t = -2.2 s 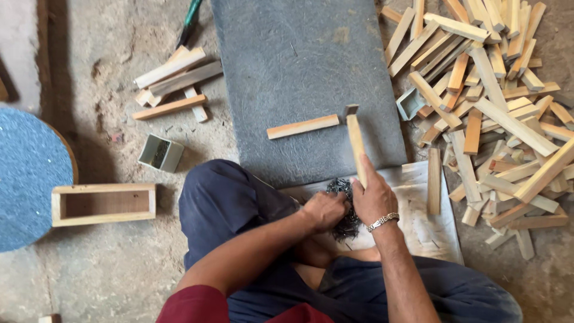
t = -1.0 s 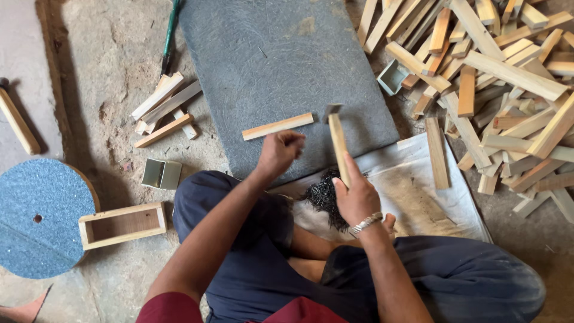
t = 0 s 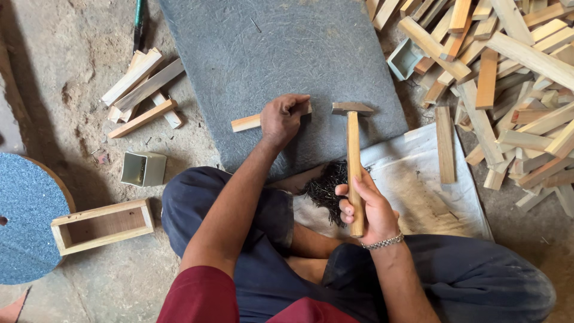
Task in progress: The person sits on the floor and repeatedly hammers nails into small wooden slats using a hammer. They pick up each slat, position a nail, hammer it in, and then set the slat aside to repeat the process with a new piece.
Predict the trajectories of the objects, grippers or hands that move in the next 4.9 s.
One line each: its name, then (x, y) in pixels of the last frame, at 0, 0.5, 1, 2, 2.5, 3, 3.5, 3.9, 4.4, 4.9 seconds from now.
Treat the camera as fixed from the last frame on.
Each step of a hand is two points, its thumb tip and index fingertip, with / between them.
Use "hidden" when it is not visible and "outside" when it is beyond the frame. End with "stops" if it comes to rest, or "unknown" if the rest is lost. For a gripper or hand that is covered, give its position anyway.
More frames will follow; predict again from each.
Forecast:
wooden-handled hammer: (354, 148) (342, 129) (363, 130) (334, 155) (329, 163) (323, 171) (315, 182) (288, 155) (285, 163) (262, 159)
pale wooden slat with orange edge: (262, 119) (261, 119) (261, 122) (214, 150) hidden hidden hidden (213, 114) stops
left hand: (303, 104)/(306, 100) (310, 109)/(310, 95) (310, 112)/(297, 78) (314, 126)/(315, 113) (405, 198)/(411, 190) (411, 235)/(416, 231) (344, 219)/(347, 217) (284, 222)/(287, 215) (279, 219)/(276, 215) (229, 176)/(226, 176)
right hand: (358, 178)/(351, 163) (340, 185)/(360, 155) (347, 182)/(373, 156) (355, 206)/(361, 188) (419, 269)/(427, 244) (451, 283)/(466, 256) (373, 220)/(397, 202) (282, 203)/(306, 175) (274, 207)/(291, 182) (261, 204)/(281, 176)

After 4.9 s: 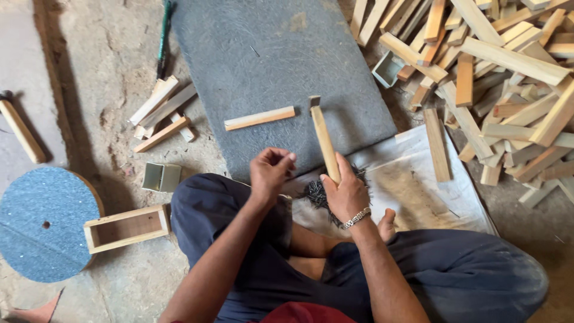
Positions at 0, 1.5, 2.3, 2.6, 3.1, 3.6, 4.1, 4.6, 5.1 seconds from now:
wooden-handled hammer: (323, 137) (336, 126) (309, 115) (310, 110) (319, 120) (337, 155) (341, 129) (359, 153) (361, 152)
pale wooden slat with orange edge: (259, 118) (257, 116) (259, 117) (257, 117) (258, 116) (174, 91) (169, 114) stops
reddish wooden slat: (430, 51) (430, 51) (430, 51) (430, 51) (430, 51) (430, 51) (476, 32) (343, 95) (271, 120)
left hand: (294, 155)/(291, 155) (292, 101)/(296, 93) (292, 108)/(275, 76) (291, 108)/(274, 76) (288, 113)/(284, 87) (212, 94)/(206, 81) (444, 59)/(428, 52) (300, 112)/(303, 119) (255, 132)/(252, 131)
right hand: (323, 175)/(339, 152) (327, 161)/(338, 145) (306, 158)/(323, 131) (313, 158)/(328, 133) (315, 165)/(329, 145) (328, 185)/(326, 181) (337, 176)/(338, 166) (346, 179)/(342, 183) (347, 184)/(354, 176)

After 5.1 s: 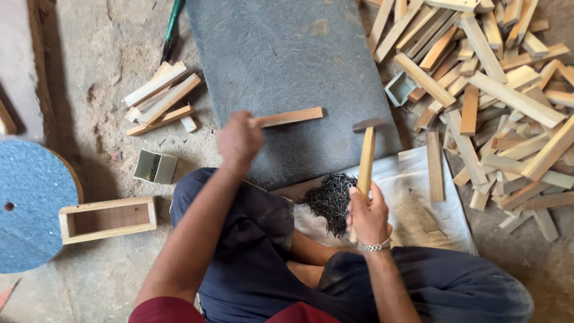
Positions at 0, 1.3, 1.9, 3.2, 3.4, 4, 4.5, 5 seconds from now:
wooden-handled hammer: (367, 160) (354, 158) (353, 156) (352, 152) (352, 151) (347, 149) (328, 129) (333, 122)
reddish wooden slat: (286, 118) (278, 119) (278, 119) (269, 117) stops
left hand: (263, 129)/(260, 127) (298, 123)/(296, 107) (302, 127)/(303, 126) (308, 107)/(308, 104) (308, 106)/(308, 104) (312, 110)/(311, 109) (312, 116)/(303, 85) (312, 117)/(300, 82)
right hand: (351, 189)/(357, 182) (343, 189)/(351, 175) (342, 188)/(350, 175) (340, 185)/(350, 172) (341, 185)/(350, 172) (339, 181)/(357, 161) (328, 170)/(342, 144) (332, 170)/(347, 144)

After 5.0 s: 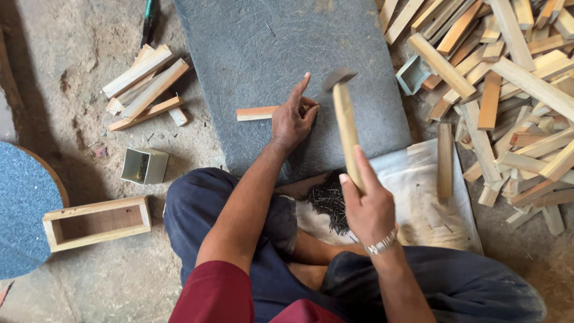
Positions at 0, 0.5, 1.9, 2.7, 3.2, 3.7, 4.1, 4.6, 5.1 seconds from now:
wooden-handled hammer: (346, 126) (344, 140) (345, 140) (355, 158) (365, 156) (365, 149) (365, 146) (343, 124) (333, 133)
reddish wooden slat: (269, 112) (272, 114) (281, 114) (281, 114) (281, 114) (274, 107) stops
left hand: (317, 112)/(304, 74) (314, 119)/(307, 80) (349, 208)/(351, 198) (341, 214)/(340, 212) (316, 143)/(316, 143) (315, 99)/(318, 93) (317, 100)/(319, 93) (317, 105)/(313, 74) (316, 106)/(303, 68)
right hand: (345, 179)/(361, 151) (342, 187)/(356, 160) (348, 180)/(361, 149) (350, 196)/(365, 169) (356, 193)/(372, 168) (357, 187)/(372, 162) (356, 187)/(371, 162) (339, 176)/(355, 146) (335, 174)/(351, 147)

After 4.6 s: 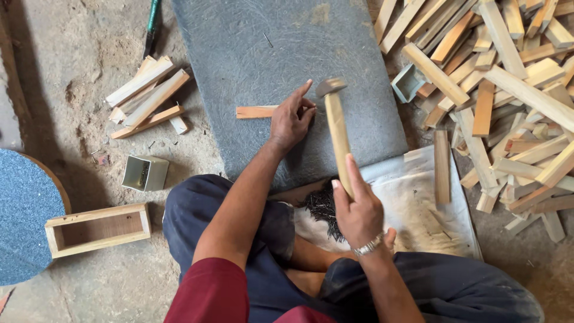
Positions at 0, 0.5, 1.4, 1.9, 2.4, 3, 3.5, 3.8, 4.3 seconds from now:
wooden-handled hammer: (338, 130) (329, 139) (357, 177) (354, 179) (358, 180) (359, 189) (334, 163) (354, 181) (373, 189)
reddish wooden slat: (268, 111) (267, 115) (271, 107) (155, 85) stops
yellowish wooden slat: (436, 74) (436, 74) (436, 74) (436, 74) (446, 68) (279, 136) (270, 140) stops
left hand: (314, 112)/(309, 81) (313, 113)/(299, 75) (252, 119)/(259, 112) (325, 75)/(334, 69) (441, 86)/(445, 78) (262, 149)/(234, 136) (343, 219)/(343, 212) (345, 218)/(342, 213) (307, 155)/(302, 155)
right hand: (335, 182)/(351, 152) (331, 180)/(347, 153) (351, 210)/(361, 186) (340, 206)/(336, 207) (347, 207)/(342, 207) (345, 216)/(345, 211) (333, 204)/(350, 178) (345, 218)/(353, 200) (361, 216)/(362, 213)

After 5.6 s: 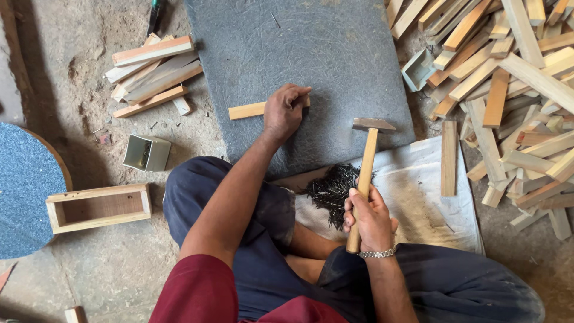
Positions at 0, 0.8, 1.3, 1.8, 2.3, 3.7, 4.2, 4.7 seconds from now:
wooden-handled hammer: (367, 163) (323, 126) (322, 125) (328, 127) (369, 159) (340, 149) (370, 162) (372, 163)
yellowish wooden slat: (260, 109) (256, 108) (256, 109) (260, 108) (319, 78) (280, 121) stops
left hand: (304, 96)/(309, 91) (306, 103)/(295, 66) (305, 103)/(290, 63) (304, 110)/(297, 68) (313, 59)/(306, 46) (338, 208)/(339, 199) (338, 190)/(342, 184) (344, 205)/(349, 200)
right hand: (352, 191)/(353, 188) (322, 167)/(336, 132) (324, 169)/(336, 137) (322, 169)/(339, 139) (353, 192)/(374, 164) (338, 190)/(356, 159) (357, 198)/(380, 170) (358, 198)/(381, 169)

